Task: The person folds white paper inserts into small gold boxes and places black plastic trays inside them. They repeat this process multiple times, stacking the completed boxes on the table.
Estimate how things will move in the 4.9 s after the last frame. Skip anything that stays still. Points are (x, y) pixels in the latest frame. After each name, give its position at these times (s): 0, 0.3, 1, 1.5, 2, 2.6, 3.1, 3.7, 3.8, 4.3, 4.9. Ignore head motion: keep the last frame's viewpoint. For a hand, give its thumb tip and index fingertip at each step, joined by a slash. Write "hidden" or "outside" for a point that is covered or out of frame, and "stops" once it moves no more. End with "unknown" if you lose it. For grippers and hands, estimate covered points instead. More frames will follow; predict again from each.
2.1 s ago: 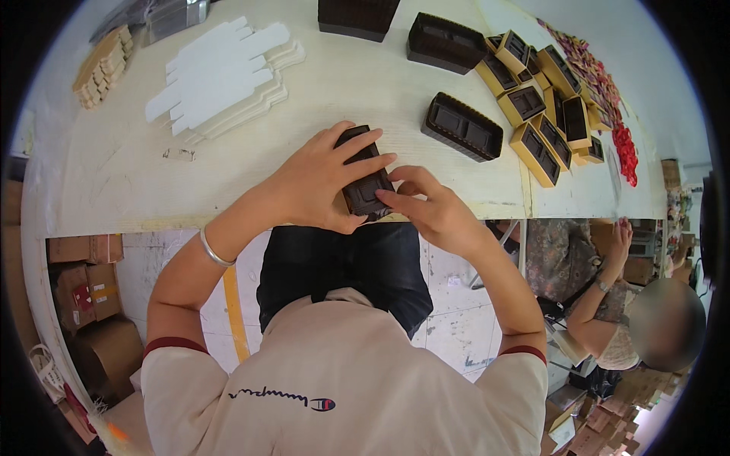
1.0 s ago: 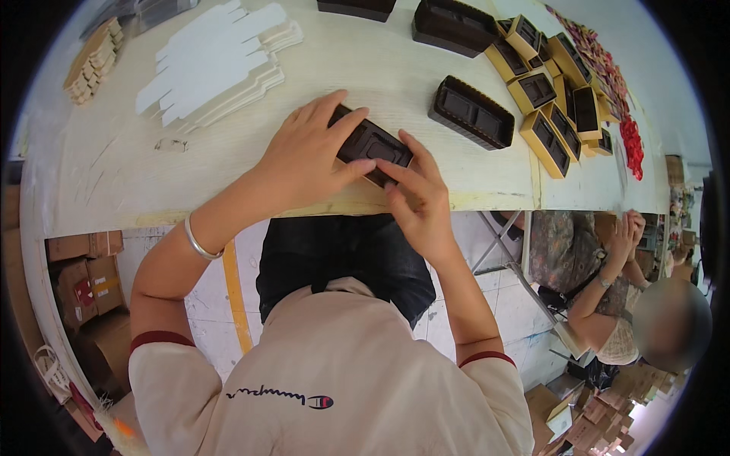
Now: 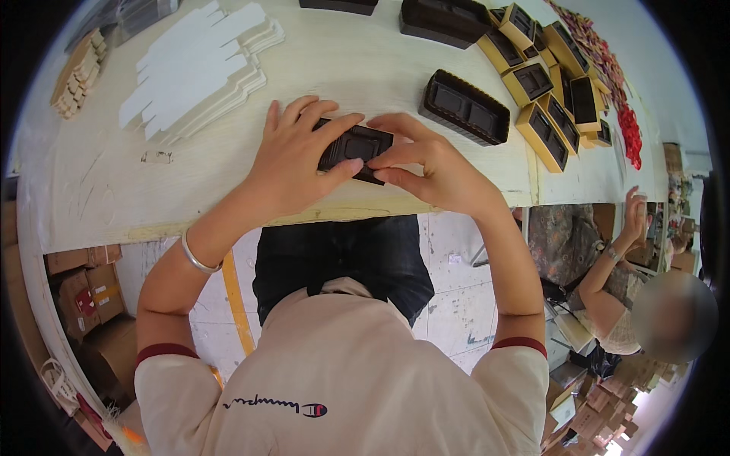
gold box with black tray: (352, 149) (336, 155) (388, 174) (611, 92) (567, 61) stops
white and gold folding box: (192, 68) (192, 68) (192, 68) (192, 68) (192, 68) (181, 65) (278, 143) (329, 163) (328, 165) (336, 157) (323, 184)
left hand: (351, 167)/(349, 118) (332, 183)/(360, 161) (331, 203)/(333, 124) unknown
right hand: (384, 182)/(375, 166) (381, 193)/(372, 166) (401, 215)/(410, 189) (606, 98)/(618, 91) (442, 175)/(447, 144) (417, 159)/(425, 134) (414, 192)/(444, 156) (368, 217)/(366, 194) (366, 222)/(359, 198) (378, 197)/(382, 193) (381, 236)/(368, 214)

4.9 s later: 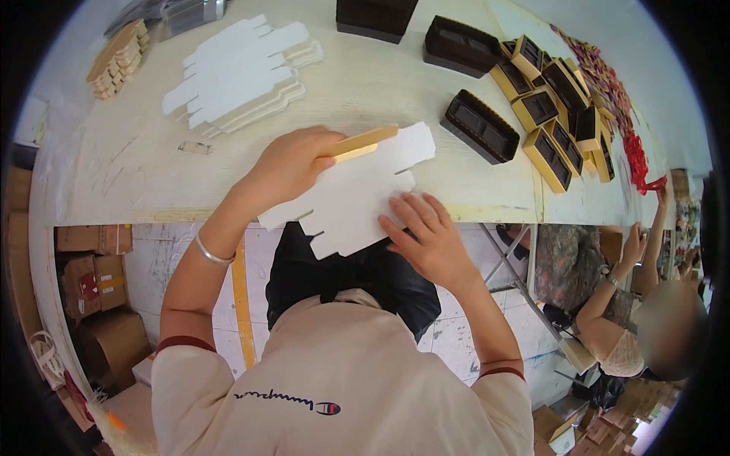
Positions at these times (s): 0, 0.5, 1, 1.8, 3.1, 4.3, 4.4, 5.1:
white and gold folding box: (349, 187) (364, 176) (375, 178) (365, 191) (368, 153) (357, 188) (360, 190) (364, 170)
left hand: (327, 162)/(346, 139) (351, 153)/(371, 140) (342, 202)/(341, 182) (321, 251)/(345, 211) (366, 192)/(371, 177) (339, 242)/(348, 215) (337, 246)/(343, 216) (351, 219)/(345, 205)
right hand: (396, 242)/(386, 219) (365, 224)/(364, 203) (360, 205)/(367, 197) (364, 241)/(375, 224) (380, 209)/(388, 184) (388, 238)/(378, 216) (409, 234)/(390, 204) (373, 221)/(378, 211)

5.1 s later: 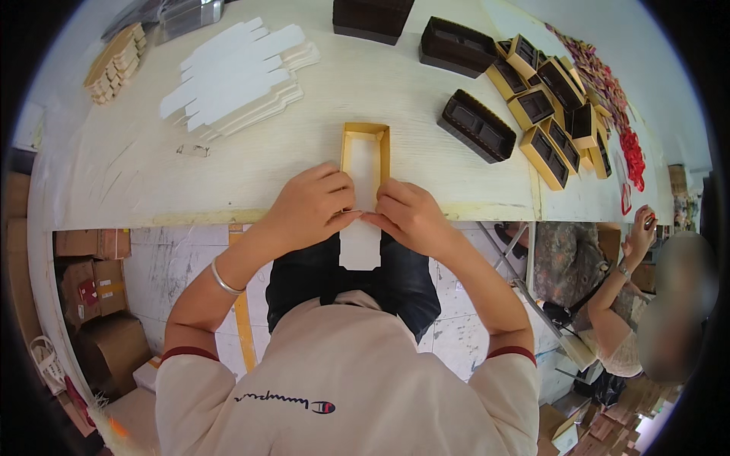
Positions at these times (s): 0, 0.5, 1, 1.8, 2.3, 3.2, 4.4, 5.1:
white and gold folding box: (364, 171) (362, 167) (365, 158) (369, 161) (382, 180) (394, 169) (382, 199) (381, 188)
black plastic tray: (478, 125) (478, 125) (478, 125) (478, 125) (481, 125) (474, 128) (386, 181) (380, 182)
left hand: (352, 220)/(345, 206) (357, 212)/(355, 207) (361, 198)/(364, 167) (348, 200)/(345, 194) (337, 214)/(329, 203) (350, 200)/(357, 145) (358, 209)/(372, 150) (374, 224)/(395, 154)
right hand: (373, 222)/(378, 212) (390, 229)/(375, 211) (376, 193)/(390, 170) (373, 205)/(375, 201) (480, 160)/(491, 142) (485, 143)/(486, 145) (432, 213)/(431, 171) (420, 217)/(401, 192)

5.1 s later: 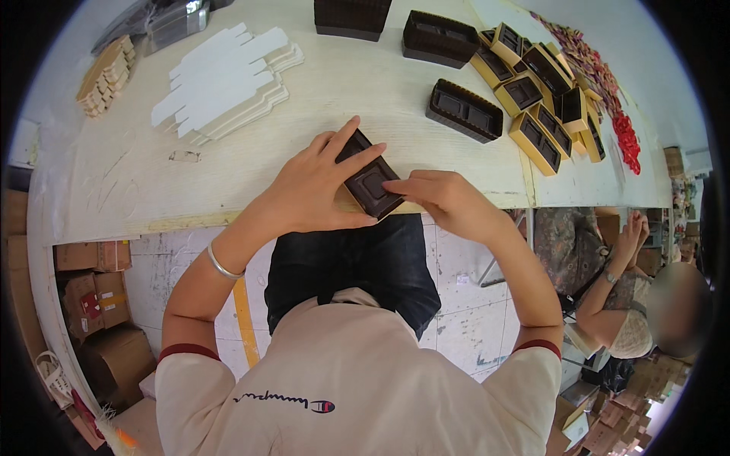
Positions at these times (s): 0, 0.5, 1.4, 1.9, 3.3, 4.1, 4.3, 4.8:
white and gold folding box: (365, 179) (361, 170) (350, 184) (548, 96) stops
black plastic tray: (366, 174) (362, 166) (350, 177) (552, 91) stops
white and gold folding box: (219, 79) (219, 79) (219, 79) (219, 79) (355, 172) (357, 160) (334, 186) (345, 180)
left hand: (364, 218)/(381, 147) (364, 211)/(378, 151) (327, 205)/(347, 177) (237, 151)/(221, 113) (343, 208)/(345, 194) (338, 187)/(328, 152) (301, 174)/(301, 130) (337, 152)/(357, 135)
right hand: (409, 207)/(389, 184) (386, 208)/(384, 186) (364, 213)/(363, 186) (553, 112)/(562, 91) (382, 222)/(383, 201) (357, 214)/(364, 215) (316, 259)/(320, 224) (361, 198)/(362, 183)

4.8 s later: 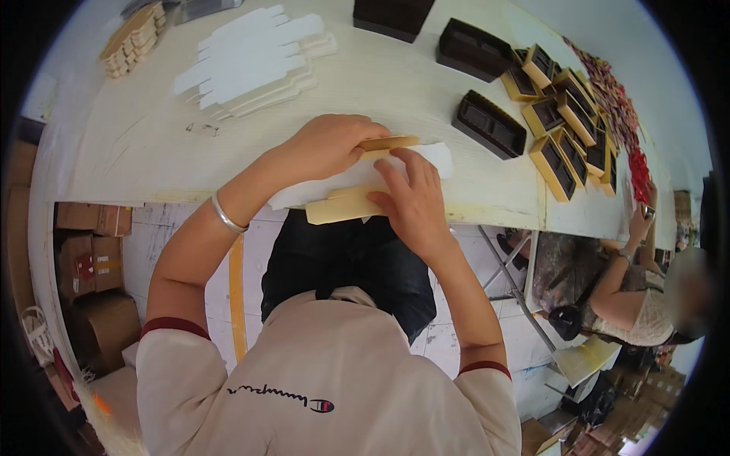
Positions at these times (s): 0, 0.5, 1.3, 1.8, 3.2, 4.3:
white and gold folding box: (360, 178) (366, 181) (366, 173) (374, 170) (375, 149) (371, 181)
left hand: (359, 148)/(381, 135) (341, 211)/(349, 180) (351, 209)/(342, 193) (333, 220)/(347, 193) (365, 187)/(367, 178) (341, 228)/(351, 196)
right hand: (377, 198)/(380, 183) (355, 216)/(357, 197) (389, 217)/(386, 182) (375, 228)/(380, 211) (375, 203)/(378, 187) (398, 234)/(385, 207)

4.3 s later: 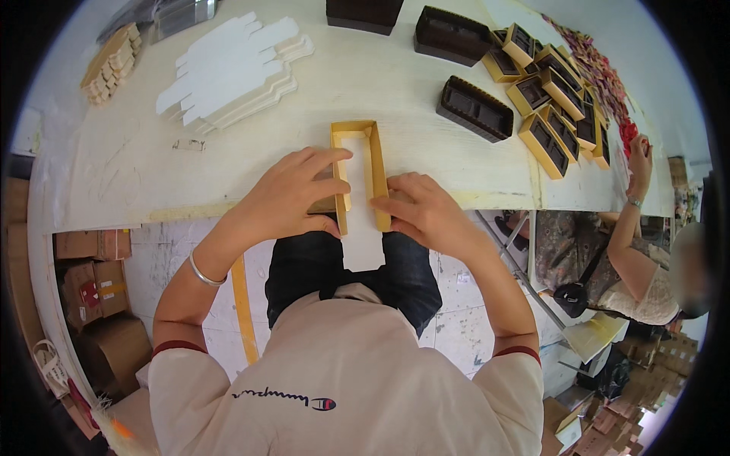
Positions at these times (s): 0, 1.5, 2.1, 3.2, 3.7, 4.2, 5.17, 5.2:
white and gold folding box: (359, 177) (355, 159) (355, 179) (381, 163) (381, 163) (381, 163) (377, 172) (377, 172)
black plastic tray: (476, 108) (476, 108) (476, 108) (459, 110) (461, 107) (484, 101) (400, 161) (399, 161)
short stack of black plastic trays: (473, 113) (473, 113) (473, 113) (473, 113) (466, 114) (450, 77) (444, 76) (444, 76)
left hand: (335, 228)/(341, 194) (354, 206)/(350, 196) (324, 199)/(365, 133) (411, 153)/(428, 78) (445, 128)/(465, 71) (440, 115)/(461, 24) (352, 182)/(373, 130) (352, 182)/(373, 131)
right hand: (392, 227)/(376, 202) (367, 212)/(362, 194) (401, 201)/(378, 192) (476, 127)/(478, 129) (477, 116)/(474, 116) (533, 98)/(524, 111) (425, 189)/(420, 156) (422, 190)/(417, 156)

